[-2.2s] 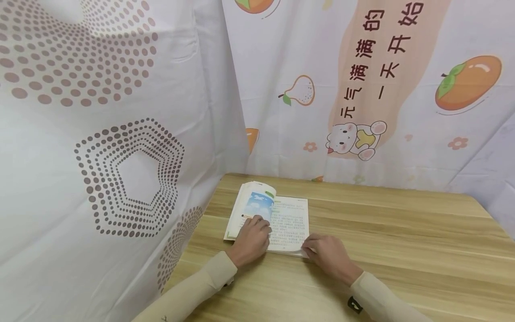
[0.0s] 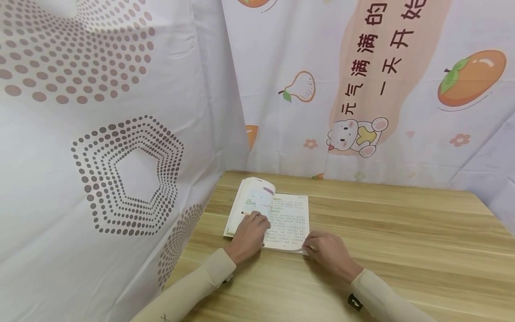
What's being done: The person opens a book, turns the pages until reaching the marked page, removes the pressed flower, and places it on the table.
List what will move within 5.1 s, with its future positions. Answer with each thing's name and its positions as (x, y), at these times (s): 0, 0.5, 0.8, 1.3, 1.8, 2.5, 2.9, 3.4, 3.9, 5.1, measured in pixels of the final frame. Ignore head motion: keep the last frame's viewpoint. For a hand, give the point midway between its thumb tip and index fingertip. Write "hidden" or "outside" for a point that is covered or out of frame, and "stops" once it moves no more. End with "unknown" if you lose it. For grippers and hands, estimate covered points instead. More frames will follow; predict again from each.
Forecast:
left hand: (263, 230) (273, 239) (274, 245) (268, 222) (264, 224) (265, 234) (270, 240) (274, 245) (268, 223) (264, 232)
right hand: (304, 251) (304, 253) (302, 250) (303, 235) (302, 250) (303, 252) (304, 250) (303, 246) (303, 245) (304, 250)

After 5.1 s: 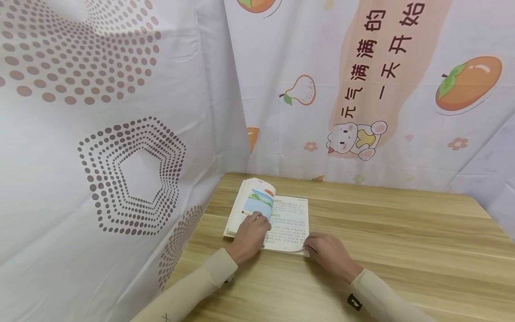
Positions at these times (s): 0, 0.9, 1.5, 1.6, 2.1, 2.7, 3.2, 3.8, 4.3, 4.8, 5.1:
left hand: (264, 233) (274, 248) (270, 223) (270, 221) (269, 230) (268, 235) (275, 248) (270, 231) (265, 219) (262, 232) (273, 241)
right hand: (304, 252) (302, 241) (303, 238) (302, 240) (304, 250) (304, 252) (304, 252) (303, 241) (303, 247) stops

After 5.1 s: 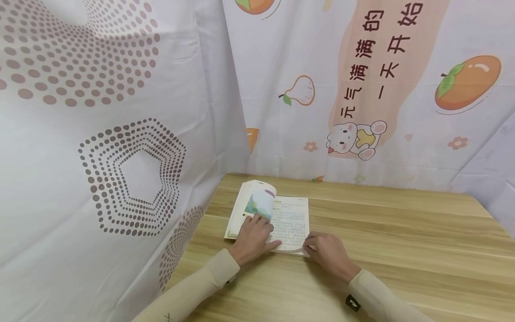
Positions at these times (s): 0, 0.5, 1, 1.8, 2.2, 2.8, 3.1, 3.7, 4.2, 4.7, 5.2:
left hand: (273, 242) (273, 247) (270, 240) (263, 225) (266, 233) (274, 246) (272, 242) (265, 217) (259, 220) (258, 226) (260, 227)
right hand: (303, 251) (304, 251) (304, 240) (304, 251) (304, 251) (305, 251) (302, 244) (303, 240) (302, 242) (293, 232) (290, 229)

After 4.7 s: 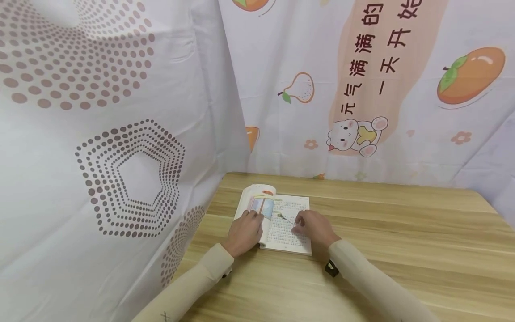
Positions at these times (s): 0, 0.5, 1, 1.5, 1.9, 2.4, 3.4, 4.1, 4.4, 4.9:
small pressed flower: (283, 217) (281, 221) (282, 219) (284, 219) (287, 218) (291, 218) (303, 218) (318, 220) (324, 221) (336, 226)
right hand: (294, 231) (291, 227) (292, 226) (294, 226) (298, 226) (302, 225) (316, 226) (332, 228) (339, 230) (350, 236)

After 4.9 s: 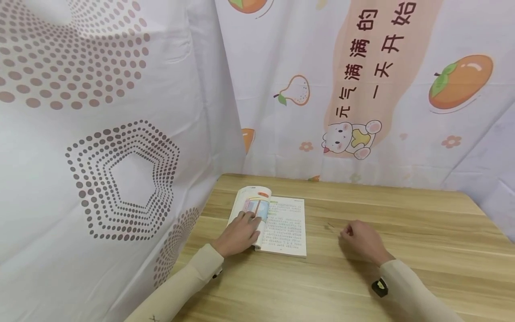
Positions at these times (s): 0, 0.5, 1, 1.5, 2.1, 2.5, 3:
purple illustrated book: (266, 222) (266, 221) (267, 221) (267, 220) (267, 219) (271, 218) (283, 219)
left hand: (257, 227) (257, 227) (255, 226) (251, 224) (235, 213) (248, 210) (283, 235)
right hand: (344, 238) (347, 242) (346, 243) (337, 242) (310, 258) (304, 256) (304, 255)

